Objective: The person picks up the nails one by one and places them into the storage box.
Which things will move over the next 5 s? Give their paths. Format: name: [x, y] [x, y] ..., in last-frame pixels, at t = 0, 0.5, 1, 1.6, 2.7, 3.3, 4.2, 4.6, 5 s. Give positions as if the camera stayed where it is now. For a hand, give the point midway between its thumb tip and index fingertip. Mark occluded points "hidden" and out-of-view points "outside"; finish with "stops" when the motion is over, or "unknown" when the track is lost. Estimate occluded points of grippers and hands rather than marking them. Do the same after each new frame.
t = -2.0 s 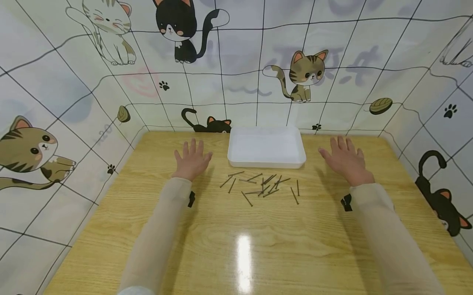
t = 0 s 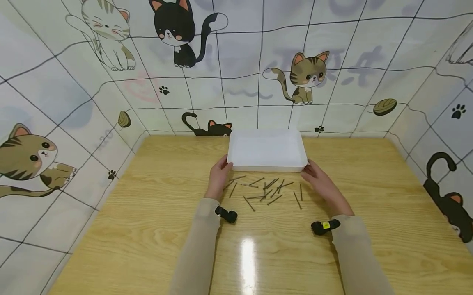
dark metal nail: [301, 192] [301, 192] [300, 191] [299, 189] [294, 157] [288, 143] [287, 147] stops
right hand: [309, 165] [308, 184] [306, 194] [308, 196] [296, 160] [291, 145] [293, 153] stops

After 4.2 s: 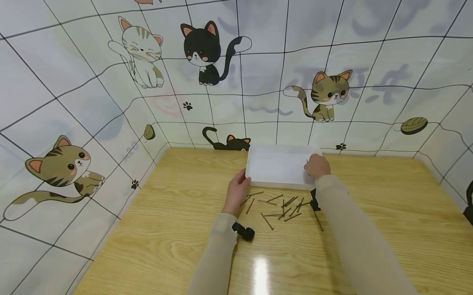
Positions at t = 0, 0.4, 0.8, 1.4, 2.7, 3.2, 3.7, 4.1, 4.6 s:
right hand: [313, 169] [312, 168] [312, 166] [315, 164] [324, 180] [326, 188] [322, 198] [320, 208] [319, 217]

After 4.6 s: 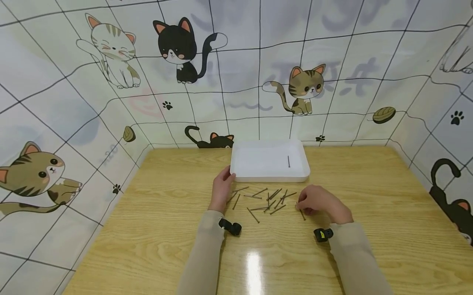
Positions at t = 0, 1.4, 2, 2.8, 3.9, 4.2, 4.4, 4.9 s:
dark metal nail: [302, 212] [298, 202] [296, 171] [289, 163] [287, 171] stops
right hand: [301, 207] [299, 203] [299, 173] [293, 164] [293, 168] [293, 168] [292, 166] [289, 161]

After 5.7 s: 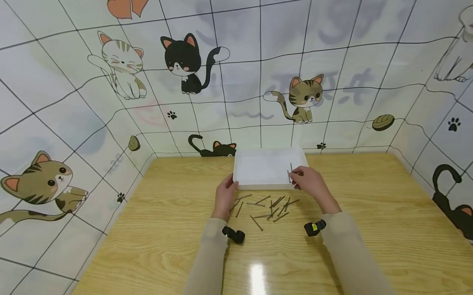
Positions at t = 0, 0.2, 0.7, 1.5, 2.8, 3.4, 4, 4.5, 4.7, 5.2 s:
dark metal nail: [293, 202] [293, 202] [293, 202] [293, 202] [293, 202] [292, 203] [291, 202] [289, 199] [287, 197] [287, 188]
right hand: [293, 176] [294, 179] [297, 184] [294, 190] [296, 203] [295, 206] [296, 203] [293, 201] [291, 199] [287, 189]

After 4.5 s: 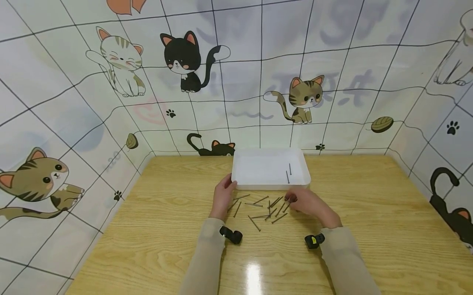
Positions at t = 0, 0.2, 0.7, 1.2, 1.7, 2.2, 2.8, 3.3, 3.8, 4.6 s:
dark metal nail: [287, 199] [286, 198] [286, 188] [290, 172] [291, 163] [288, 162] [287, 162] [285, 163] [285, 163] hidden
right hand: [292, 201] [289, 200] [286, 190] [289, 173] [290, 164] [289, 164] [289, 165] [288, 166] [288, 166] [287, 162]

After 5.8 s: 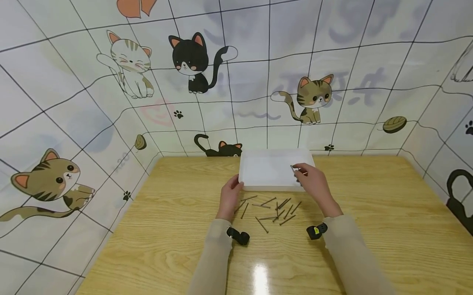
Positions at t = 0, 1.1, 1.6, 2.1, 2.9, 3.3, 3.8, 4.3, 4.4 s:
right hand: [296, 168] [292, 187] [291, 197] [290, 201] [299, 206] [300, 209] [299, 212] [298, 209] [298, 208]

